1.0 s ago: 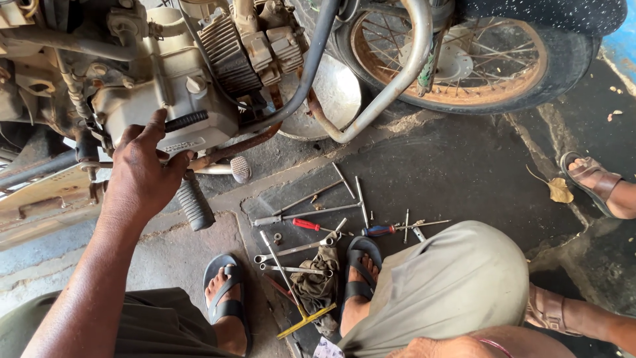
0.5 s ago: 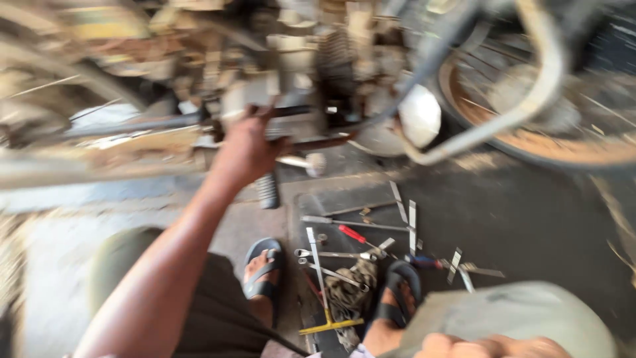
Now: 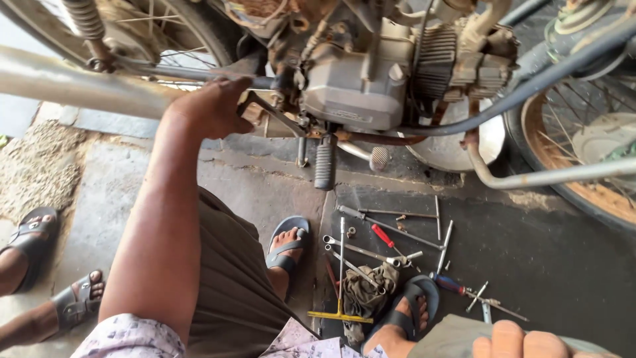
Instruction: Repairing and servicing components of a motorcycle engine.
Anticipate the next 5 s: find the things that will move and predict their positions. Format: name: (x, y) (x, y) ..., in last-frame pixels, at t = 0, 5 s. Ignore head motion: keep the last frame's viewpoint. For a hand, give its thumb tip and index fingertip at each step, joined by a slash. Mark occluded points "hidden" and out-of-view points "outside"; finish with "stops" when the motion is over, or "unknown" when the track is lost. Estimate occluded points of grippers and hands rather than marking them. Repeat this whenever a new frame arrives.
kick-start lever with black rubber grip: (270, 109) (359, 109)
left hand: (256, 128)/(256, 92) (350, 131)/(339, 92)
right hand: (565, 346)/(576, 356) outside

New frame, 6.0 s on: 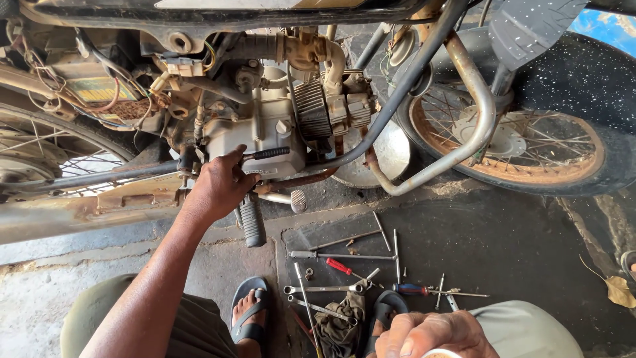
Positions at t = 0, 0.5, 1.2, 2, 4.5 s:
orange paper cup of tea: (442, 354) (438, 354) (436, 356) outside hidden
right hand: (441, 349)/(417, 343) (450, 350)/(414, 344) (446, 350)/(412, 343) outside/(403, 353) unknown

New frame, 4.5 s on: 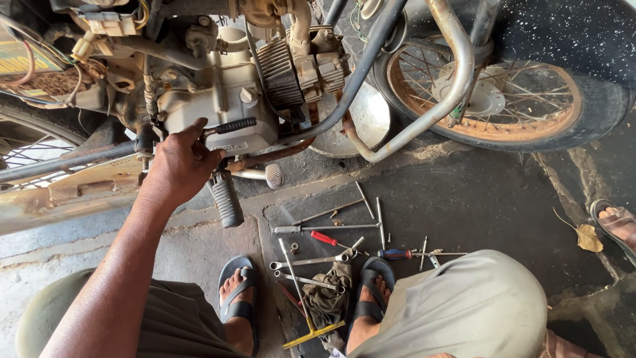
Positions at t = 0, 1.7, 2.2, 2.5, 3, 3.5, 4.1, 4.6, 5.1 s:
kick-start lever with black rubber grip: (228, 127) (229, 127) (232, 129) (232, 128) (235, 128) (237, 140) (126, 214) (136, 215) (145, 216)
orange paper cup of tea: hidden hidden hidden hidden (370, 331) (377, 339) (383, 353) outside outside
left hand: (218, 155)/(201, 119) (219, 154)/(205, 120) (222, 152)/(208, 121) (223, 150)/(210, 121) (225, 152)/(213, 121) (227, 142)/(218, 145) (169, 173)/(161, 149) (180, 174)/(169, 150) (196, 180)/(177, 156)

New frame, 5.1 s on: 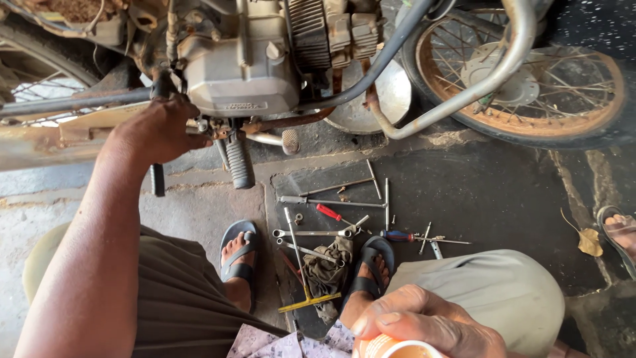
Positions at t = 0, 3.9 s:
kick-start lever with black rubber grip: (157, 174) (192, 177)
left hand: (211, 142)/(193, 115) (234, 145)/(217, 119)
right hand: outside/(393, 321) (431, 289)/(389, 288)

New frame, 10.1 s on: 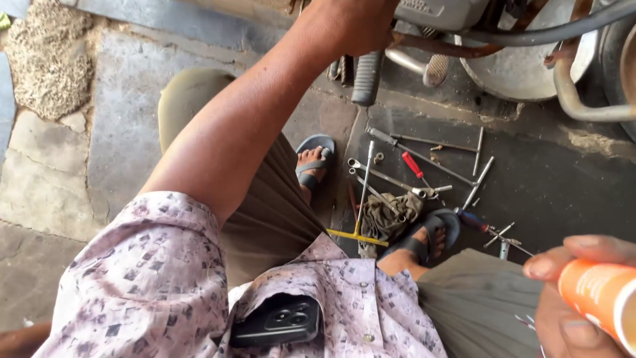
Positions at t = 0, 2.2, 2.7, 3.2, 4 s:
kick-start lever with black rubber grip: (347, 69) outside outside outside outside
orange paper cup of tea: (601, 296) hidden hidden hidden (580, 307)
left hand: (385, 34)/(383, 11) outside outside outside outside

